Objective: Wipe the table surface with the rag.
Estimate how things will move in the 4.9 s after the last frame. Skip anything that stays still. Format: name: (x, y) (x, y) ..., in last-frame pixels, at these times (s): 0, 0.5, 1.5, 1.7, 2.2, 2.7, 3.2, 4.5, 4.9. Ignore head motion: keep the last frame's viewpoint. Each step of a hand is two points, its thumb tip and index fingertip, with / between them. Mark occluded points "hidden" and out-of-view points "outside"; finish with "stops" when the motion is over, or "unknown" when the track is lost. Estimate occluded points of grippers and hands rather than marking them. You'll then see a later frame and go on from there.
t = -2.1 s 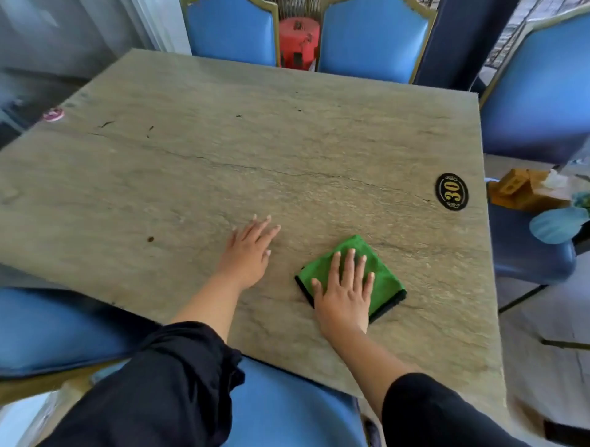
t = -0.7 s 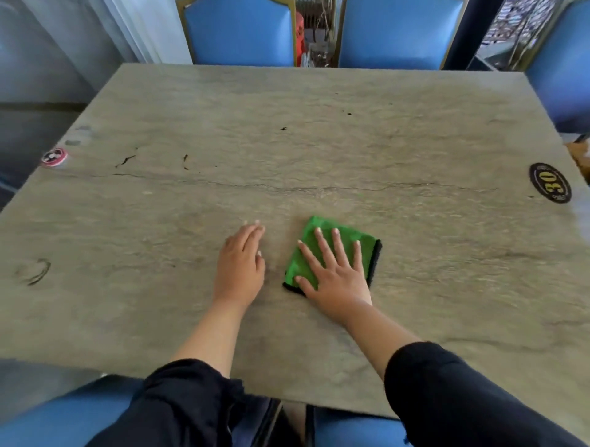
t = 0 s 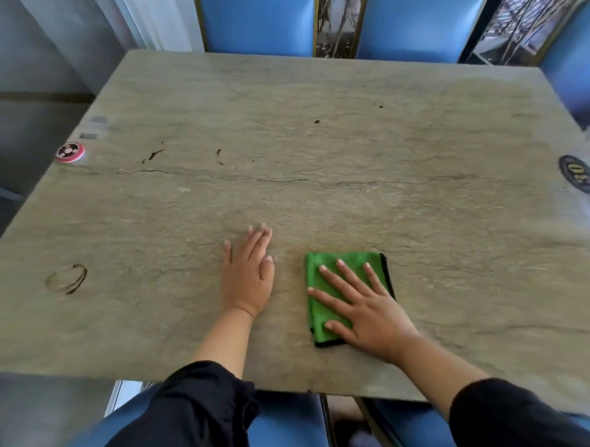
green rag with black trim: (348, 295) (336, 300) (355, 319) (394, 258) (393, 201) (408, 153) (378, 150) (382, 88) (366, 99)
left hand: (266, 255)/(269, 228) (276, 245)/(272, 221) (297, 255)/(292, 229) (306, 249)/(303, 226) (312, 205)/(311, 183) (338, 162)/(330, 148) (395, 147)/(388, 130) (397, 94)/(400, 84) (380, 105)/(383, 93)
right hand: (327, 319)/(313, 285) (322, 331)/(303, 296) (342, 355)/(319, 316) (359, 269)/(373, 231) (361, 206)/(375, 178) (378, 155)/(390, 133) (436, 154)/(445, 135) (411, 140)/(425, 120) (395, 133)/(408, 118)

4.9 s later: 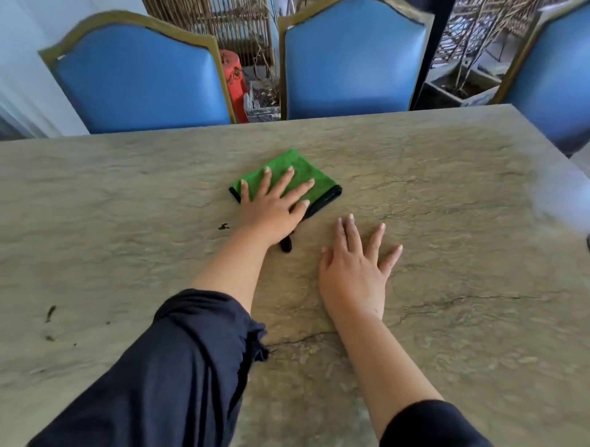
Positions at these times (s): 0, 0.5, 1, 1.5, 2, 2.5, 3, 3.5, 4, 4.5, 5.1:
green rag with black trim: (286, 188) (222, 201) (195, 238) (182, 284) (221, 386) (188, 336) outside outside outside outside outside
left hand: (306, 196)/(309, 175) (245, 207)/(246, 187) (226, 242)/(222, 217) (211, 293)/(211, 259) (234, 403)/(229, 346) outside/(28, 405) outside/(20, 422) outside outside outside outside
right hand: (332, 243)/(348, 213) (302, 253)/(317, 221) (283, 289)/(295, 251) (295, 311)/(295, 275) (278, 392)/(272, 334) (139, 355)/(150, 304) outside/(229, 398) outside outside outside outside/(35, 417)

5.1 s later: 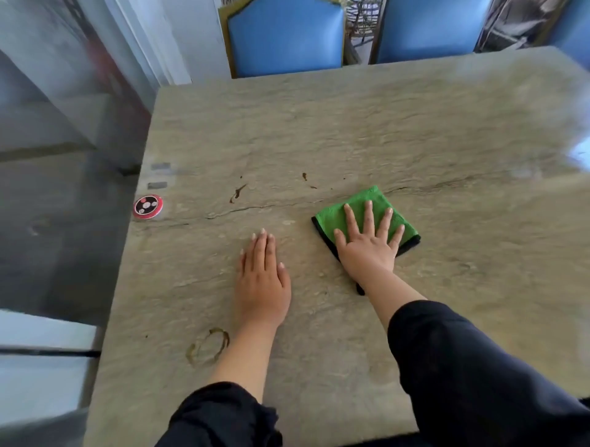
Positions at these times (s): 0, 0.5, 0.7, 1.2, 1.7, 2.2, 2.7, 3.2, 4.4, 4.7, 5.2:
green rag with black trim: (365, 229) (318, 256) (329, 246) (310, 173) (265, 162) (229, 172) (230, 193) (271, 250) (251, 272) (336, 311) (296, 324)
left hand: (277, 262)/(267, 238) (322, 254)/(322, 226) (356, 256)/(353, 224) (333, 172)/(323, 151) (292, 159)/(282, 141) (256, 172)/(247, 154) (257, 197)/(250, 173) (301, 258)/(295, 226) (176, 261)/(179, 237) (191, 293)/(200, 271) (178, 322)/(189, 293)
right hand: (336, 230)/(348, 204) (361, 247)/(356, 217) (388, 258)/(399, 230) (355, 213)/(361, 188) (356, 211)/(360, 183) (310, 215)/(322, 188) (309, 218)/(319, 192) (323, 236)/(320, 212) (227, 270)/(231, 239) (312, 303)/(320, 269) (274, 331)/(271, 293)

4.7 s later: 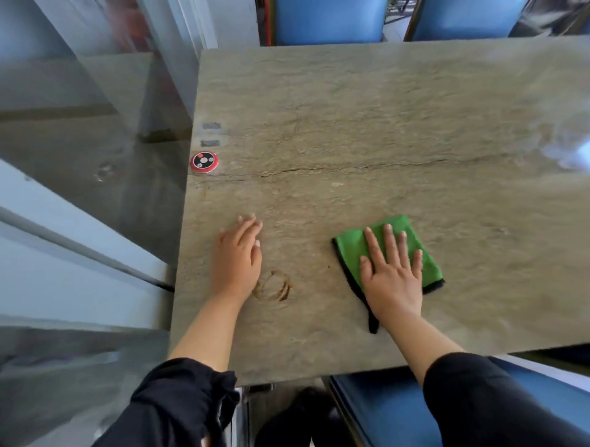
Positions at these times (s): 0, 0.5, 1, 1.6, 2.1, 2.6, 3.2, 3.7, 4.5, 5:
green rag with black trim: (387, 264) (352, 273) (313, 288) (258, 251) (238, 292) (272, 343) (328, 328) (418, 315) (496, 315) (533, 313)
left hand: (254, 242)/(259, 224) (245, 265)/(251, 242) (237, 261)/(248, 238) (290, 250)/(279, 221) (269, 288)/(257, 255) (311, 342)/(294, 303) (364, 338)/(362, 295) (441, 340)/(460, 304) (507, 353)/(537, 330) (562, 353)/(583, 325)
right hand: (365, 256)/(373, 227) (333, 278)/(328, 246) (311, 282)/(306, 253) (383, 266)/(387, 241) (361, 270)/(364, 242) (363, 269)/(356, 244) (413, 267)/(398, 251) (499, 276)/(475, 259) (575, 274)/(557, 258) outside

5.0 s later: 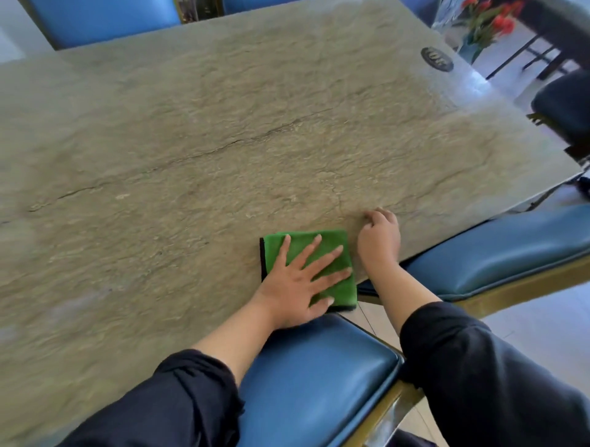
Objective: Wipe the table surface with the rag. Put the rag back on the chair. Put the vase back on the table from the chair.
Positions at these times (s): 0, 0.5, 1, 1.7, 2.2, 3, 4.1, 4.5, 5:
green rag with black trim: (308, 271) (316, 233) (316, 285) (407, 217) (542, 147) (581, 91) (467, 69) (433, 89) (438, 89)
left hand: (331, 300)/(348, 268) (348, 247)/(354, 217) (326, 311)/(357, 297) (409, 188)/(416, 213) (525, 118)/(567, 127) (561, 87)/(567, 79) (457, 73)/(448, 59) (420, 90)/(409, 86) (454, 76)/(447, 67)
right hand: (374, 227)/(370, 212) (394, 235)/(393, 217) (407, 238)/(396, 221) (468, 173)/(446, 175) (550, 138)/(541, 149) outside/(587, 77) (479, 69)/(468, 63) (445, 87)/(435, 83) (465, 70)/(466, 74)

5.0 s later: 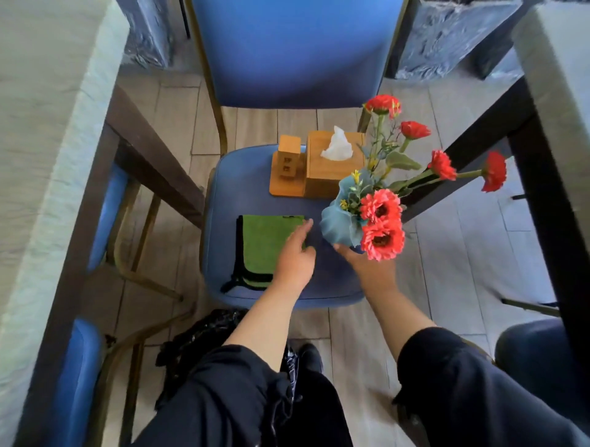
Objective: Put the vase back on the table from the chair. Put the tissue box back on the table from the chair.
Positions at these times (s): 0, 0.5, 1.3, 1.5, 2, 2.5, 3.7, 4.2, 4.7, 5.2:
blue vase with red flowers: (345, 218) (351, 218) outside hidden hidden hidden outside outside outside outside
left hand: (307, 250)/(312, 221) (327, 248)/(331, 224) unknown
right hand: (338, 248)/(359, 244) (352, 238)/(364, 226) unknown

